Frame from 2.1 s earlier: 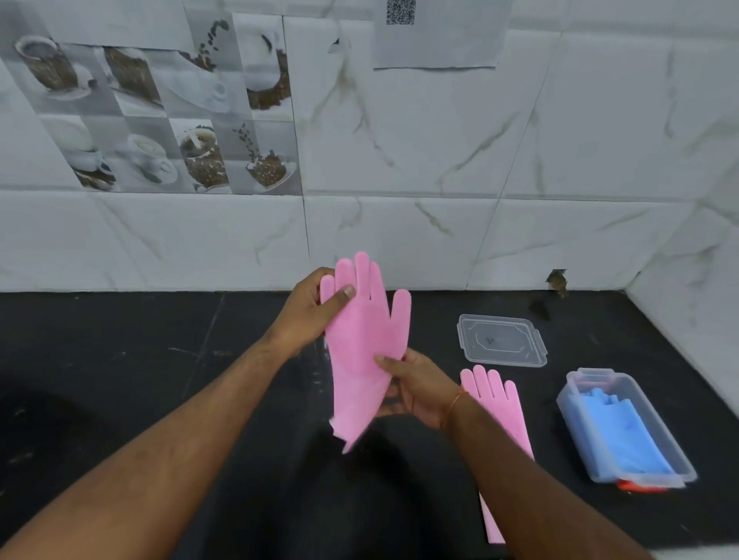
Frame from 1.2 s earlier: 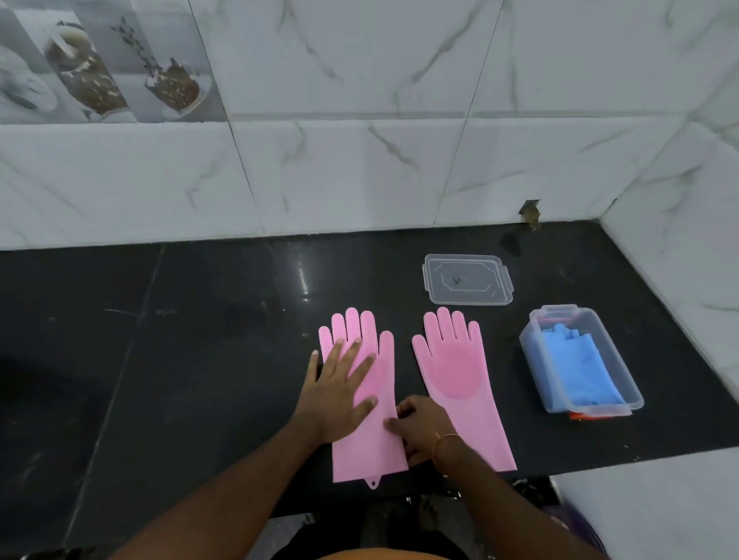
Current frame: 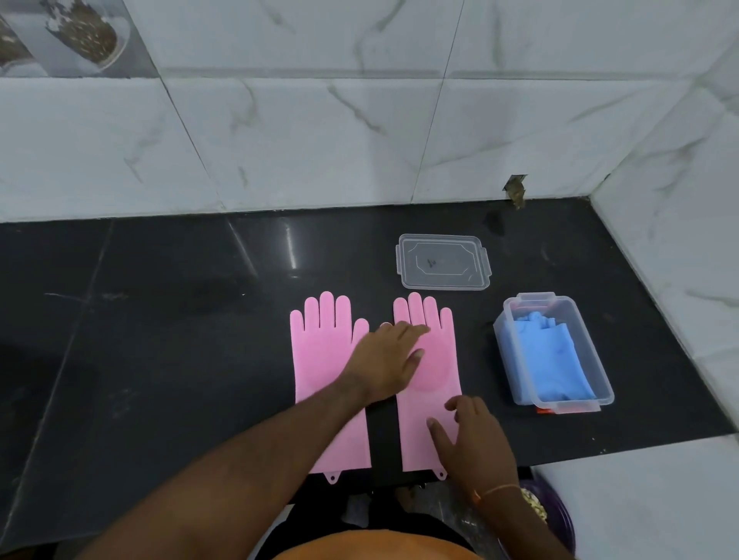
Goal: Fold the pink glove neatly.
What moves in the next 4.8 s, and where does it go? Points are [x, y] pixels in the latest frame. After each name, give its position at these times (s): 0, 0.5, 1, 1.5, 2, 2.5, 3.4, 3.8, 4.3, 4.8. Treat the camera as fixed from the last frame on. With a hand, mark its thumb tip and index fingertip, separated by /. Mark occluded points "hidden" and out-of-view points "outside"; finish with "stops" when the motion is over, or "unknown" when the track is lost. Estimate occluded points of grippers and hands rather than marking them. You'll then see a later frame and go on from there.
pink rubber glove: [430, 383] [438, 394] [415, 373] [333, 374] [312, 381] [313, 390] [317, 390] [312, 390] [309, 395] [310, 411]
left hand: [421, 351]/[423, 329] [462, 337]/[440, 311] [418, 300]/[413, 310] [297, 308]/[296, 317] [279, 317]/[281, 327] [276, 326]/[283, 339] [289, 324]/[292, 323] [273, 387]/[283, 372] [328, 325]/[317, 321] [321, 352]/[328, 357]
right hand: [424, 420]/[440, 407] [451, 436]/[468, 410] [414, 425]/[407, 416] [330, 427]/[320, 406] [305, 441]/[297, 412] [345, 365]/[352, 366] [355, 357]/[360, 365] [362, 380]/[356, 382] [360, 410]/[349, 401] [357, 424]/[350, 419]

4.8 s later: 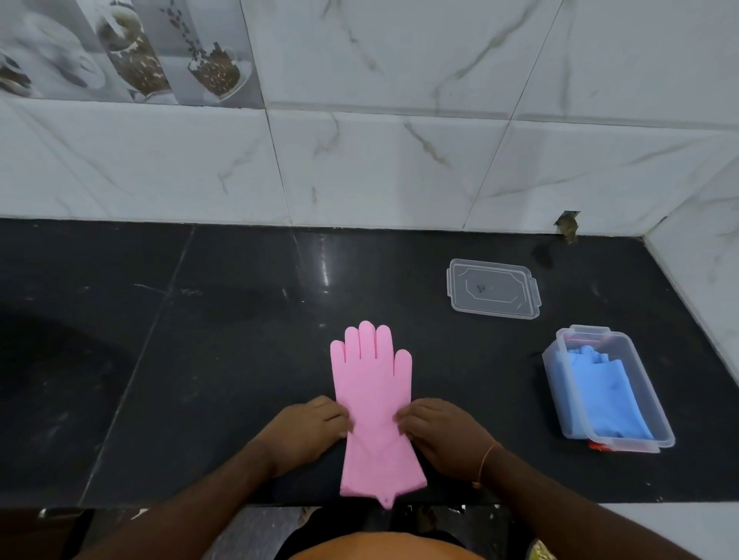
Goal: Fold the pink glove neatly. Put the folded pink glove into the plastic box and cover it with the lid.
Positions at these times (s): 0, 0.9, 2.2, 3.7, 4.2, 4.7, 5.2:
pink rubber glove: [375, 411] [376, 373] [611, 381] [591, 384] [600, 388] [471, 373] [403, 363]
clear plastic box: [607, 390] [607, 390] [607, 390] [607, 390] [612, 387] [472, 372] [404, 361]
left hand: [380, 360]/[383, 366] [365, 378]/[368, 364] [590, 361]/[573, 338] [606, 365]/[610, 367] [566, 329]/[563, 334] [428, 349]/[424, 375] [360, 348]/[361, 374]
right hand: [407, 435]/[399, 429] [392, 380]/[418, 360] [642, 386]/[651, 381] [601, 398]/[599, 375] [638, 427]/[643, 424] [525, 376]/[519, 366] [449, 356]/[445, 346]

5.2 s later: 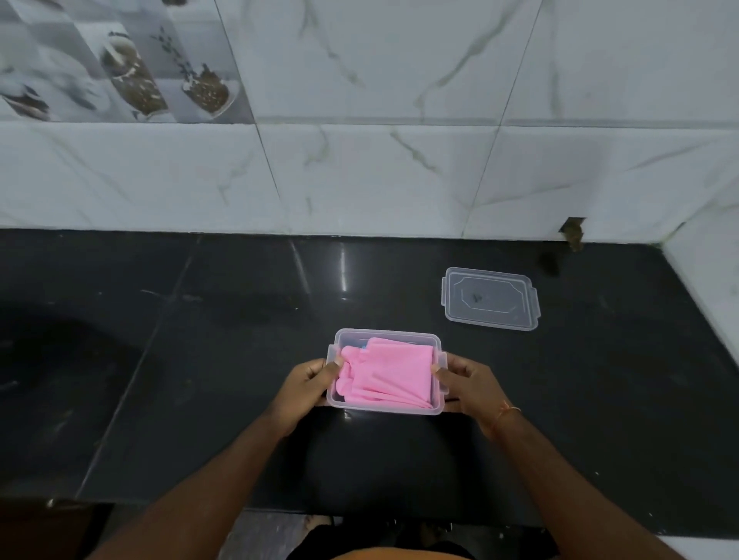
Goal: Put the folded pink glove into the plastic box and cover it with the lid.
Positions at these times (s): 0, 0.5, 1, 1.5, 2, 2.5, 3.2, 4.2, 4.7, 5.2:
clear plastic box: [387, 372] [388, 375] [388, 375] [388, 375] [388, 375] [388, 375] [385, 371] [382, 366] [372, 371] [372, 371]
clear plastic lid: [490, 299] [490, 299] [490, 296] [468, 270] [400, 319] [386, 365] [388, 368] [388, 363] [389, 365] [375, 368]
left hand: [341, 358]/[344, 383] [347, 299]/[349, 308] [442, 288]/[439, 299] [414, 263]/[421, 260] [346, 308]/[347, 311] [339, 362]/[335, 351] [343, 366]/[333, 360] [340, 356]/[328, 330] [371, 350]/[369, 313] [363, 359]/[359, 321]
right hand: [432, 368]/[431, 357] [487, 335]/[497, 332] [532, 312]/[536, 310] [514, 284]/[514, 280] [467, 325]/[461, 327] [437, 371]/[445, 358] [440, 376]/[445, 374] [435, 366]/[454, 342] [409, 354]/[422, 317] [392, 361]/[400, 325]

